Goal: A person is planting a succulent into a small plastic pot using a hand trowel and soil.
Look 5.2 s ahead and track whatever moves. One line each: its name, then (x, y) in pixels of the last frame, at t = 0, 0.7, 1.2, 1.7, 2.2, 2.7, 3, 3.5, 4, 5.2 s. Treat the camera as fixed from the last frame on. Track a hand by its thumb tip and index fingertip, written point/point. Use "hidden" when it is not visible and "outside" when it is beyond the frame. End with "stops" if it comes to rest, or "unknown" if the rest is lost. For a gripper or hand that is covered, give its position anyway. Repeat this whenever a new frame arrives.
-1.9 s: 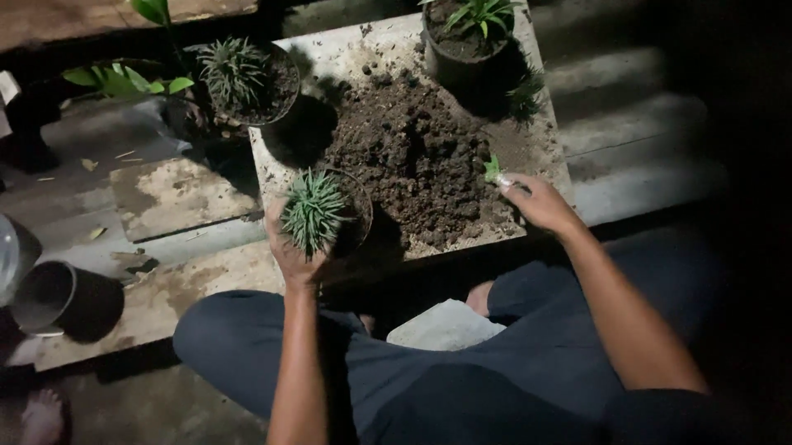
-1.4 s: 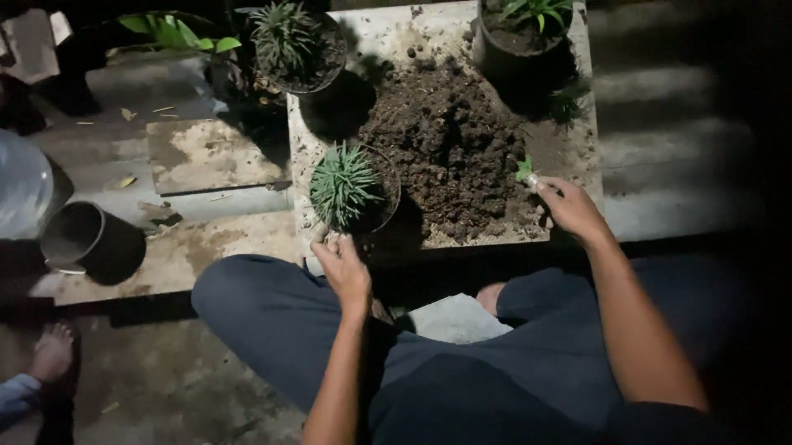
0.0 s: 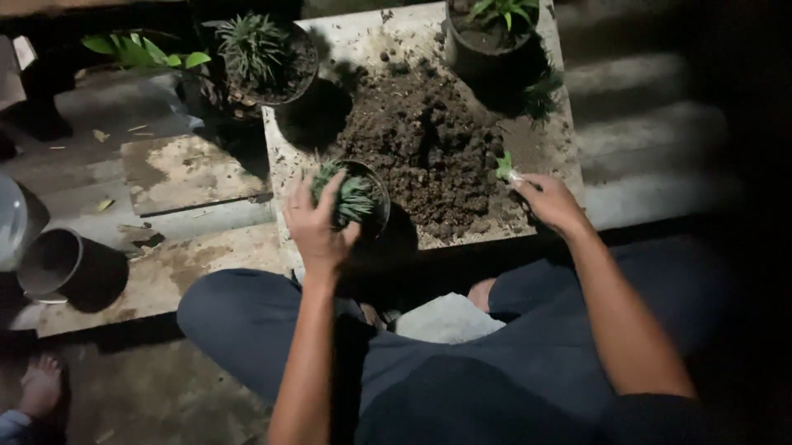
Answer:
green hand trowel: (506, 169) (510, 168) (535, 175) (469, 201) (409, 198) (424, 207) (418, 228) (406, 206) (418, 206) (490, 171)
left hand: (362, 220)/(347, 174) (354, 223)/(343, 186) (346, 219)/(336, 184) (355, 225)/(329, 191) (352, 220)/(323, 189) (357, 225)/(325, 189) (352, 224)/(326, 189) (353, 221)/(329, 189) (352, 226)/(329, 191) (342, 229)/(327, 197)
right hand: (517, 185)/(520, 182) (520, 183)/(522, 181) (551, 195)/(555, 192) (499, 228)/(493, 221) (426, 239)/(431, 217) (439, 255)/(438, 220) (437, 278)/(442, 266) (421, 252)/(423, 233) (429, 258)/(432, 223) (485, 202)/(492, 193)

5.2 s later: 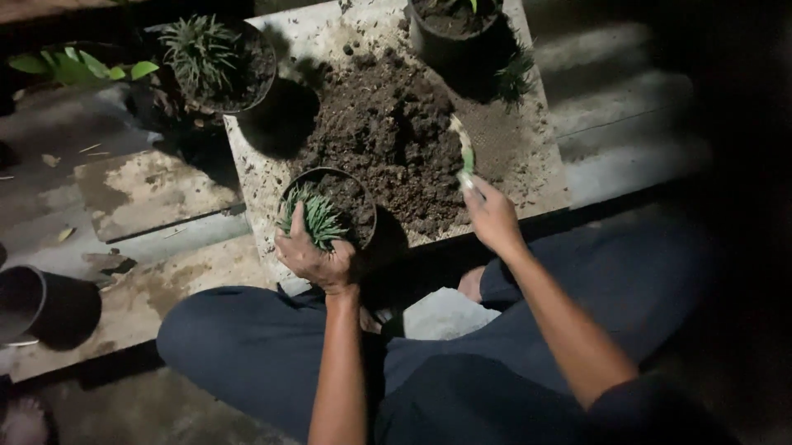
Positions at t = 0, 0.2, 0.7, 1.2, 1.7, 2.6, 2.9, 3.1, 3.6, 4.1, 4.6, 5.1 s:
green hand trowel: (468, 161) (457, 165) (484, 170) (505, 167) (430, 201) (374, 210) (378, 209) (379, 219) (389, 223) (401, 218) (395, 228) (439, 276)
small plastic pot with succulent: (329, 213) (326, 215) (328, 217) (323, 212) (324, 215) (314, 215) (312, 219) (319, 217) (321, 214) stops
left hand: (322, 236)/(302, 205) (316, 233)/(301, 207) (316, 233)/(304, 208) (328, 238)/(280, 200) (330, 229)/(311, 210) (325, 229)/(308, 206) (362, 237)/(303, 208) (361, 229)/(306, 206) (349, 233)/(307, 203) (339, 230)/(308, 206) (323, 241)/(303, 204) (316, 240)/(304, 204)
right hand: (466, 193)/(472, 182) (461, 181)/(462, 170) (508, 184)/(503, 176) (541, 186)/(529, 171) (465, 214)/(448, 202) (383, 258)/(390, 235) (385, 258)/(391, 234) (387, 271)/(388, 240) (397, 275)/(390, 237) (417, 280)/(410, 241) (417, 293)/(409, 253) (498, 316)/(468, 280)

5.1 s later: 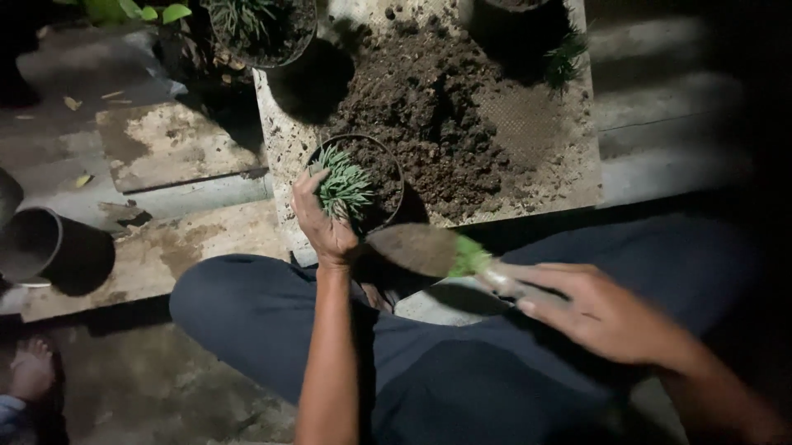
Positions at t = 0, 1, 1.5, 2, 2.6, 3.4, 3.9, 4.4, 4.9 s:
green hand trowel: (465, 256) (468, 194) (439, 183) (452, 173) (515, 155) (555, 171) (555, 168) (545, 139) (506, 103)
left hand: (341, 208)/(330, 170) (338, 209)/(337, 180) (338, 210)/(339, 180) (341, 214)/(338, 180) (343, 242)/(276, 214) (303, 212)/(294, 190) (297, 146)/(306, 117) (364, 186)/(362, 163) (359, 195)/(365, 182)
right hand: (525, 301)/(495, 263) (526, 218)/(511, 199) (484, 205)/(468, 189) (495, 200)/(480, 181) (581, 187)/(560, 164) (606, 205)/(594, 193) (606, 202)/(592, 190) (573, 190)/(572, 163) (518, 155)/(520, 119)

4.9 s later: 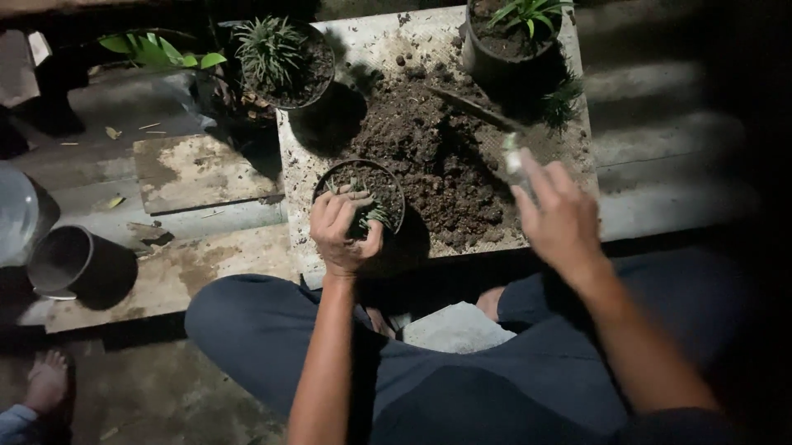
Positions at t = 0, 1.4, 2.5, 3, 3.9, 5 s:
green hand trowel: (507, 136) (559, 180) (506, 139) (518, 141) (502, 156) (428, 178)
small plastic pot with succulent: (359, 203) (355, 206) (357, 190) (360, 197) (347, 195) (343, 197)
left hand: (368, 217)/(374, 205) (363, 216)/(366, 202) (374, 214)/(370, 199) (367, 204)/(358, 194) (364, 218)/(357, 205) (367, 215)/(364, 211)
right hand: (519, 185)/(521, 151) (593, 206)/(593, 196) (531, 156)/(530, 146) (549, 161)/(549, 150) (555, 177)/(542, 160) (448, 215)/(443, 189)

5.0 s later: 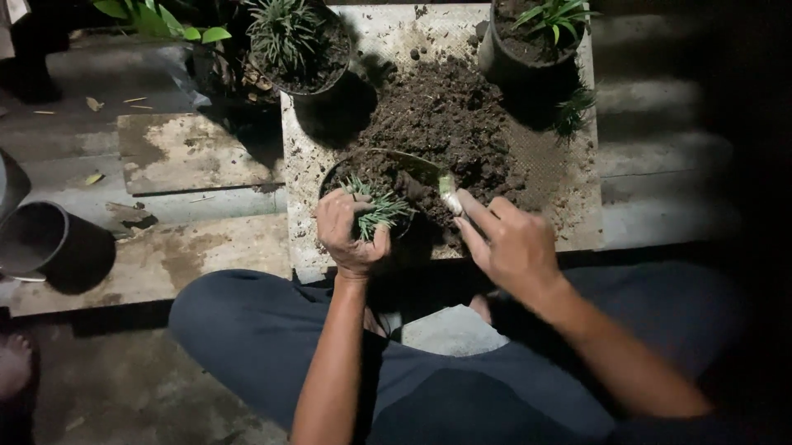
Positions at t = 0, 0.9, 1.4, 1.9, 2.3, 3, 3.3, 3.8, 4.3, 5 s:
green hand trowel: (443, 183) (454, 183) (438, 164) (412, 157) (405, 165) (439, 172) (433, 176) (476, 179) (430, 183) (483, 203)
left hand: (376, 216)/(374, 213) (376, 218)/(370, 213) (378, 219)/(371, 213) (377, 220)/(370, 215) (378, 219)/(368, 214) (383, 222)/(376, 212) (378, 215)/(361, 198) (366, 208)/(345, 176) (392, 212)/(342, 162) (339, 206)/(325, 186)
right hand: (461, 222)/(457, 195) (470, 231)/(470, 203) (483, 206)/(471, 186) (452, 189)/(441, 168) (445, 194)/(432, 174) (461, 224)/(457, 198) (453, 227)/(447, 200) (507, 228)/(504, 210) (457, 224)/(454, 208) (517, 247)/(512, 232)

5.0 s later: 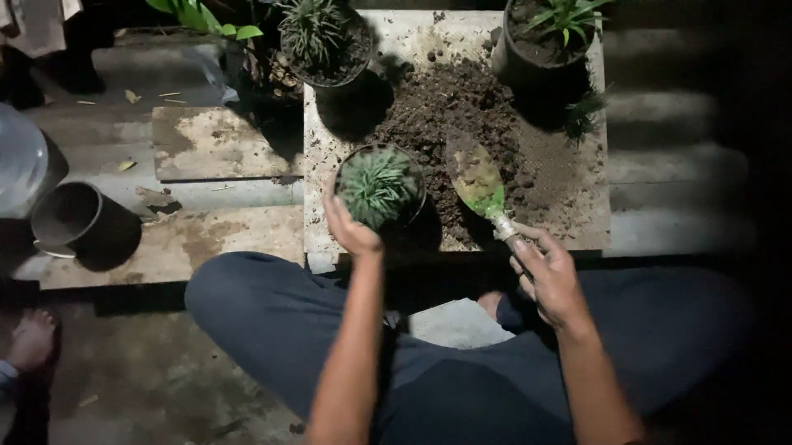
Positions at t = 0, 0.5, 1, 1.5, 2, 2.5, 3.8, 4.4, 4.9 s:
green hand trowel: (488, 199) (498, 212) (570, 230) (563, 252) (519, 247) (544, 197) (531, 190) (539, 189) (558, 206)
small plastic pot with succulent: (380, 187) (393, 194) (379, 203) (380, 198) (375, 196) (374, 194) (385, 198) (404, 195) (405, 195)
left hand: (351, 200)/(339, 180) (348, 197)/(342, 179) (341, 212)/(332, 200) (364, 225)/(333, 214) (348, 222)/(333, 207) (343, 221)/(319, 214) (361, 235)/(343, 220) (414, 210)/(412, 182) (410, 208)/(410, 191)
right hand: (519, 242)/(515, 229) (525, 252)/(523, 240) (592, 260)/(590, 255) (574, 310)/(584, 289) (552, 273)/(547, 254) (581, 217)/(575, 199) (525, 221)/(529, 220) (559, 214)/(551, 214) (583, 233)/(576, 233)

